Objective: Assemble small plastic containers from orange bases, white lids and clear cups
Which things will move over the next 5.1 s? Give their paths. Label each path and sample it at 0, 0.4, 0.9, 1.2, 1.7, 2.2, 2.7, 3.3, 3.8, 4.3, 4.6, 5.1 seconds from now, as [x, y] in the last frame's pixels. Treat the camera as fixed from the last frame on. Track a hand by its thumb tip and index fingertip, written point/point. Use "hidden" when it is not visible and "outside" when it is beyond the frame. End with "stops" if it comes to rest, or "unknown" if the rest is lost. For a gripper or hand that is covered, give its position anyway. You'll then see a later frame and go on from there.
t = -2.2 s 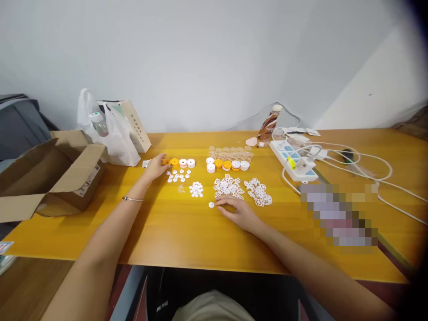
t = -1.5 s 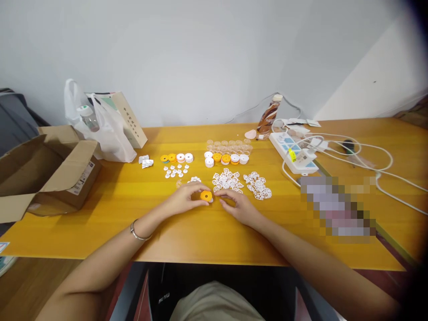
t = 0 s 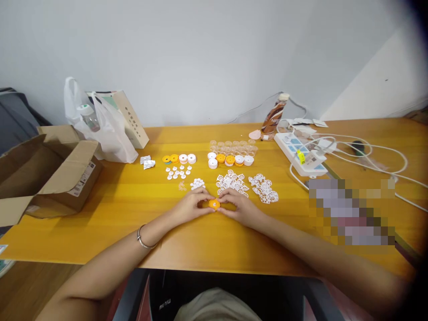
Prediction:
left hand: [215, 210]/[218, 202] [213, 210]/[217, 199] [212, 213]/[216, 198] [182, 179]/[185, 179] [182, 184]/[183, 185] [182, 185]/[181, 186] [212, 206]/[210, 207] [211, 210]/[217, 207] [211, 209]/[215, 207] [214, 209]/[217, 207] [213, 209]/[217, 207] [211, 213]/[216, 208]

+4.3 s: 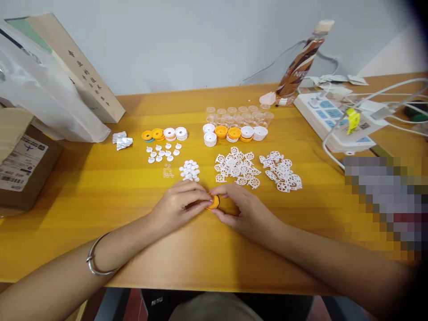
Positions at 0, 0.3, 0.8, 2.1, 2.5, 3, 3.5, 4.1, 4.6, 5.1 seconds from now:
left hand: [209, 204]/[215, 201] [209, 203]/[214, 201] [205, 209]/[212, 203] [202, 214]/[213, 204] [201, 214]/[211, 206] [200, 214]/[210, 206] [201, 216]/[213, 206] [192, 191]/[199, 187] [181, 176]/[184, 175] [179, 180]/[182, 179]
right hand: [218, 209]/[212, 199] [218, 209]/[212, 199] [218, 208]/[212, 200] [221, 207]/[215, 208] [220, 207]/[214, 208] [218, 209]/[216, 209] [218, 211]/[214, 209] [217, 210]/[216, 210] [218, 211]/[215, 203] [217, 211]/[213, 204]

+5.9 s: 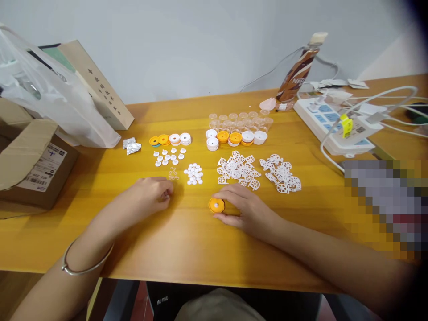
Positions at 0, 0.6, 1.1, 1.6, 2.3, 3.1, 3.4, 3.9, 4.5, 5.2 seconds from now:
small white gear: hidden hidden hidden hidden hidden [191, 180] [199, 186] [218, 198] [217, 207] [217, 209]
left hand: [165, 196]/[168, 199] [201, 205]/[209, 202] [207, 213]/[213, 211] [208, 212]/[213, 209] [195, 193]/[199, 190] [190, 183]/[191, 183] [189, 187]/[192, 186] [213, 211]/[217, 198] [215, 216]/[215, 199] [211, 216]/[215, 199]
right hand: [218, 211]/[214, 204] [216, 214]/[214, 203] [216, 215]/[214, 204] [216, 214]/[215, 204] [216, 218]/[215, 205] [215, 219]/[215, 203] [221, 207]/[222, 201] [225, 203]/[217, 203] [227, 215]/[219, 213] [228, 206]/[220, 197]

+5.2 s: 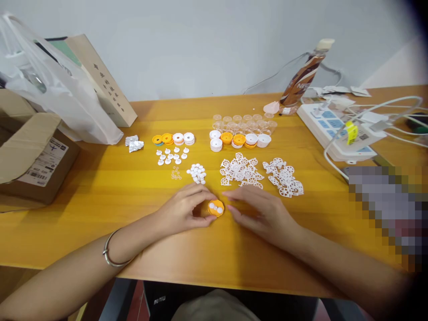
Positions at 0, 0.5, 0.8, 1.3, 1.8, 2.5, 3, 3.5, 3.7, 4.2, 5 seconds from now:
orange round base: [216, 208] [217, 208] [218, 199] [219, 195] [219, 197] [221, 195] [228, 189] [230, 190] [231, 190] [232, 192] [231, 196]
white round lid: [216, 143] [216, 143] [216, 143] [216, 143] [216, 141] [209, 173] [208, 174] [209, 175] [215, 182] [219, 189] [222, 193]
small white gear: [212, 206] [214, 206] [216, 195] [219, 191] [219, 192] [221, 190] [228, 184] [230, 184] [231, 185] hidden hidden
small white gear: [220, 210] [221, 212] [219, 203] [220, 199] [219, 202] [221, 200] [228, 195] [229, 195] [230, 196] hidden hidden
left hand: [214, 217]/[218, 200] [213, 218]/[226, 200] [210, 204]/[221, 191] [206, 200]/[219, 189] [223, 145]/[217, 137] [205, 176]/[209, 154] [201, 178]/[211, 162] [206, 184]/[214, 163] [210, 188]/[221, 174] [218, 198]/[226, 178] [222, 204]/[228, 183]
right hand: [231, 208]/[224, 198] [226, 206]/[221, 195] [226, 203]/[223, 187] [227, 202]/[225, 188] [226, 203]/[223, 189] [227, 204]/[225, 188] [234, 199]/[232, 183] [234, 200]/[233, 182] [234, 201]/[234, 183] [233, 203]/[231, 187] [231, 209]/[229, 190]

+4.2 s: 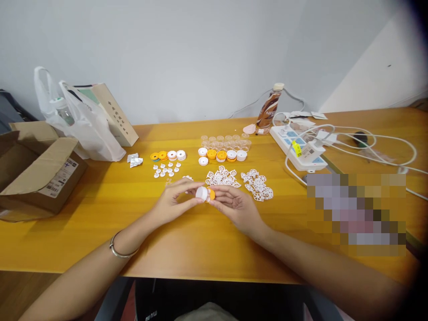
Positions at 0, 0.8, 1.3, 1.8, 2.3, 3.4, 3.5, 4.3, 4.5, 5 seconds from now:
white round lid: [201, 193] [204, 197] [205, 201] [202, 207] [200, 209] [200, 214] stops
left hand: [200, 200]/[205, 184] [204, 205]/[208, 188] [200, 207]/[210, 192] [196, 211]/[213, 199] [197, 218]/[212, 202] [183, 186]/[187, 184] stops
right hand: [211, 203]/[210, 191] [209, 208]/[208, 193] [207, 210]/[209, 196] [207, 213]/[210, 198] [206, 213]/[209, 197] [208, 212]/[208, 205] [206, 215]/[205, 206] [203, 220]/[200, 209] [203, 220]/[200, 210] [231, 177]/[228, 173]

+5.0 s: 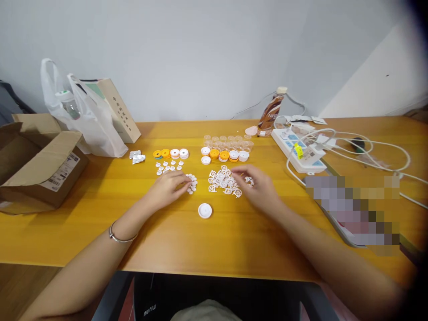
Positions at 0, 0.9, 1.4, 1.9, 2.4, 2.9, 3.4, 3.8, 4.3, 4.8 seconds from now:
white lattice plastic piece: hidden [252, 170] [214, 191] [215, 189] [213, 189] [211, 196] stops
left hand: [189, 184]/[192, 184] [192, 187]/[196, 186] [210, 196]/[208, 196] [205, 192]/[205, 193] [202, 191]/[206, 181] [208, 200]/[215, 192] [210, 201]/[217, 190] [210, 200]/[214, 194] stops
right hand: [235, 176]/[232, 172] [250, 169]/[247, 171] [218, 195]/[214, 188] [219, 194]/[221, 192] [218, 192]/[215, 191] [216, 195]/[212, 196] [213, 196]/[211, 197] [213, 197]/[210, 196] [211, 200]/[213, 196] [214, 196]/[213, 195]

